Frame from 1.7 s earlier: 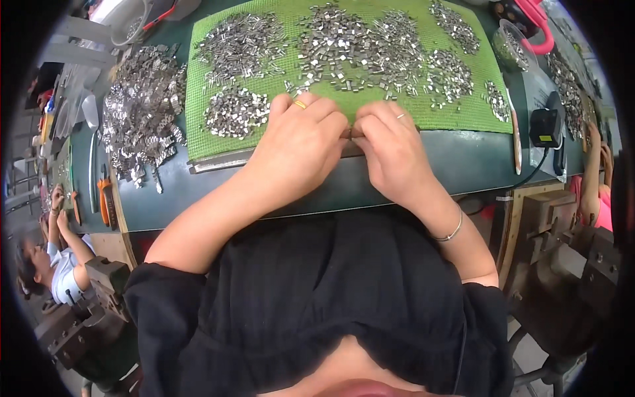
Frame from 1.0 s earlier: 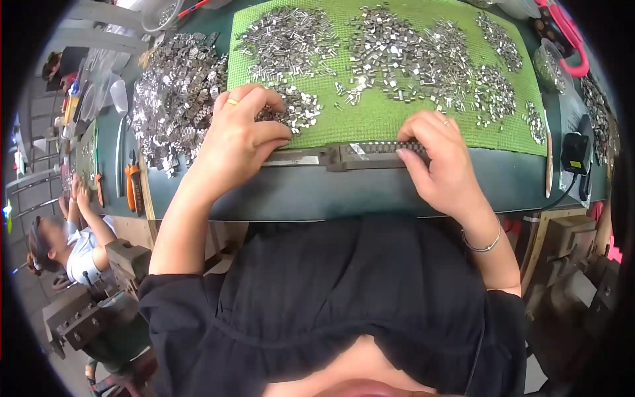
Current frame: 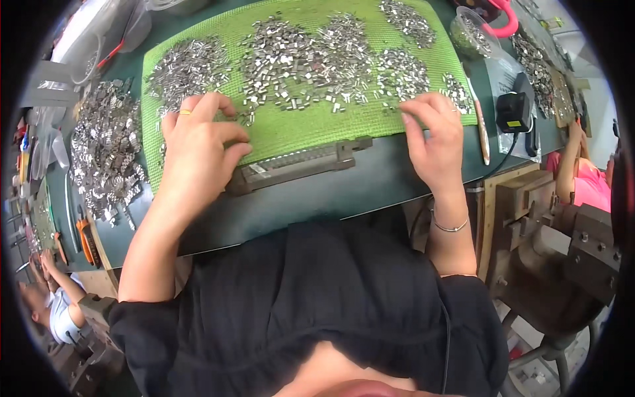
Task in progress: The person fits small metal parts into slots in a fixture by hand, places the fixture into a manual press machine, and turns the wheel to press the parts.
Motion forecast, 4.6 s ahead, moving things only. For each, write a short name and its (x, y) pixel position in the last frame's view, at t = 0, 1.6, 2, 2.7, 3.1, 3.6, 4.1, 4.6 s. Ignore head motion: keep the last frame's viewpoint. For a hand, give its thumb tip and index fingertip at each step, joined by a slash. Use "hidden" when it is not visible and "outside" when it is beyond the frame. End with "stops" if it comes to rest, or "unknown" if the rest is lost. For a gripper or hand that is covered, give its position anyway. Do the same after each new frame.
left hand: (239, 147)/(241, 140) (293, 168)/(304, 152) (308, 159)/(313, 154) (300, 163)/(309, 156) (307, 154)/(308, 144) (378, 105)/(376, 101) (365, 102)/(361, 100) (336, 120)/(333, 119)
right hand: (405, 115)/(402, 108) (350, 153)/(343, 137) (403, 133)/(403, 118) (383, 122)/(384, 117) (392, 121)/(395, 124) (402, 132)/(393, 125) (390, 130)/(394, 129) (387, 126)/(387, 126)

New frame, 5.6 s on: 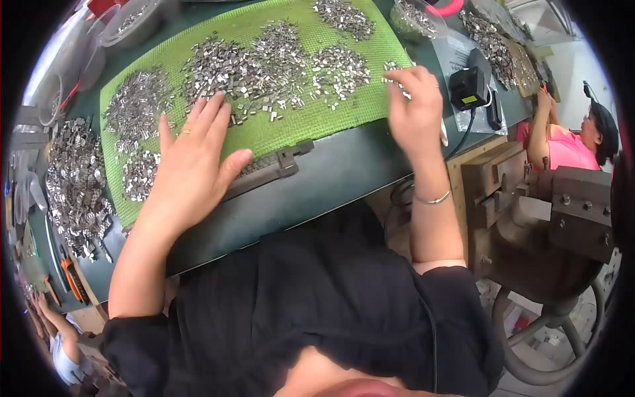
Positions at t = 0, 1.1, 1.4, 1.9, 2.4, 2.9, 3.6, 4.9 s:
left hand: (242, 154)/(222, 106) (219, 133)/(217, 127) (217, 127)/(215, 123) (230, 170)/(234, 147) (237, 191)/(240, 170) (227, 131)/(218, 123) (224, 142)/(225, 138) (241, 175)/(241, 149)
right hand: (391, 85)/(387, 76) (388, 106)/(389, 104) (387, 104)/(388, 103) (293, 159)/(286, 156) (289, 154)/(287, 154) (254, 291)/(244, 271) (386, 252)/(388, 246) (261, 159)/(251, 150)

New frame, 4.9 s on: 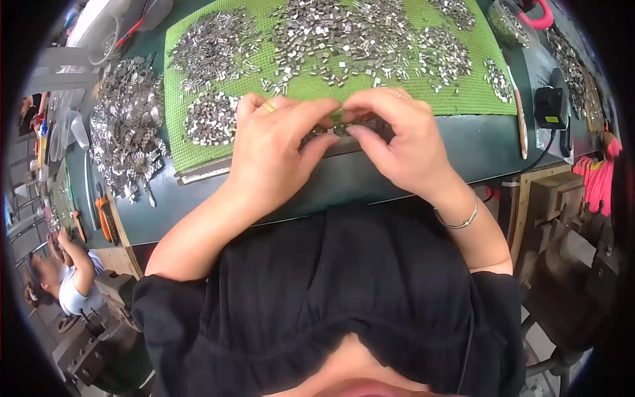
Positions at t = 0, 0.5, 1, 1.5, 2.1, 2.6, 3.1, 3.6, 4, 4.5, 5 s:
left hand: (328, 137)/(335, 110) (310, 153)/(312, 114) (325, 26)/outside (340, 61)/(338, 53) (328, 91)/(333, 81) (301, 133)/(315, 104) (308, 151)/(314, 134) (305, 135)/(306, 134) (301, 140)/(302, 129) (302, 126)/(295, 116) (311, 108)/(301, 102)
right hand: (356, 125)/(349, 112) (355, 144)/(348, 132) (380, 132)/(375, 105) (384, 90)/(384, 84) (383, 97)/(384, 100) (343, 129)/(345, 128) (380, 113)/(371, 93) (364, 100)/(367, 99) (355, 98)/(363, 105) (359, 124)/(362, 120) (355, 102)/(354, 94)

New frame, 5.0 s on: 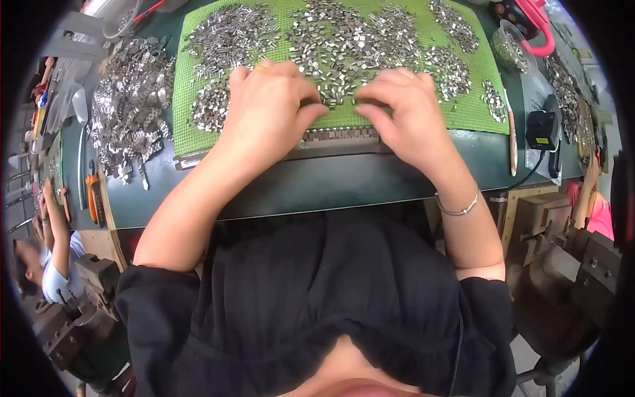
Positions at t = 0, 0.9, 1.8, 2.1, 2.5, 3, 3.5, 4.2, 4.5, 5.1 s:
slotted metal fixture: (335, 143) (335, 143) (335, 143) (335, 143) (335, 143) (335, 143) (332, 143) (341, 144) (349, 148) (336, 147)
long flat metal bar: (193, 160) (193, 160) (193, 160) (193, 160) (193, 160) (193, 160) (202, 167) (355, 135) (364, 141) (378, 140)
left hand: (318, 108)/(309, 101) (302, 142)/(301, 132) (304, 151)/(304, 130) unknown
right hand: (361, 107)/(361, 100) (373, 161)/(368, 133) (380, 129)/(381, 118) (375, 134)/(375, 122) (376, 131)/(375, 125) (400, 129)/(396, 120) (410, 138)/(409, 125) (408, 113)/(410, 108) (419, 69)/(419, 62) (418, 103)/(419, 106)

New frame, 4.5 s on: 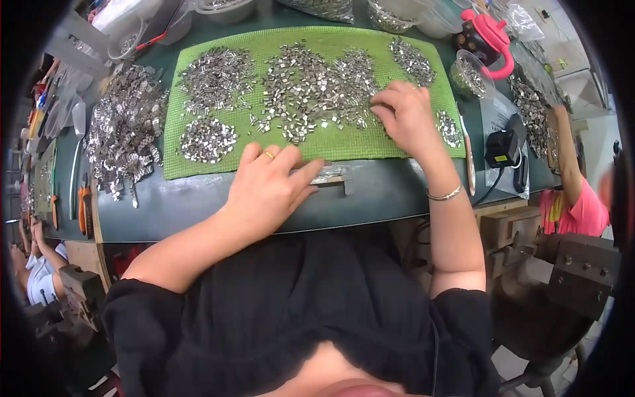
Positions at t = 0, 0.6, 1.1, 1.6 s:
left hand: (309, 189)/(318, 162) (347, 126)/(344, 125) (315, 176)/(316, 171) (314, 185)/(316, 181)
right hand: (376, 106)/(376, 100) (374, 138)/(374, 139) (374, 156)/(372, 148) (369, 149)/(369, 146)

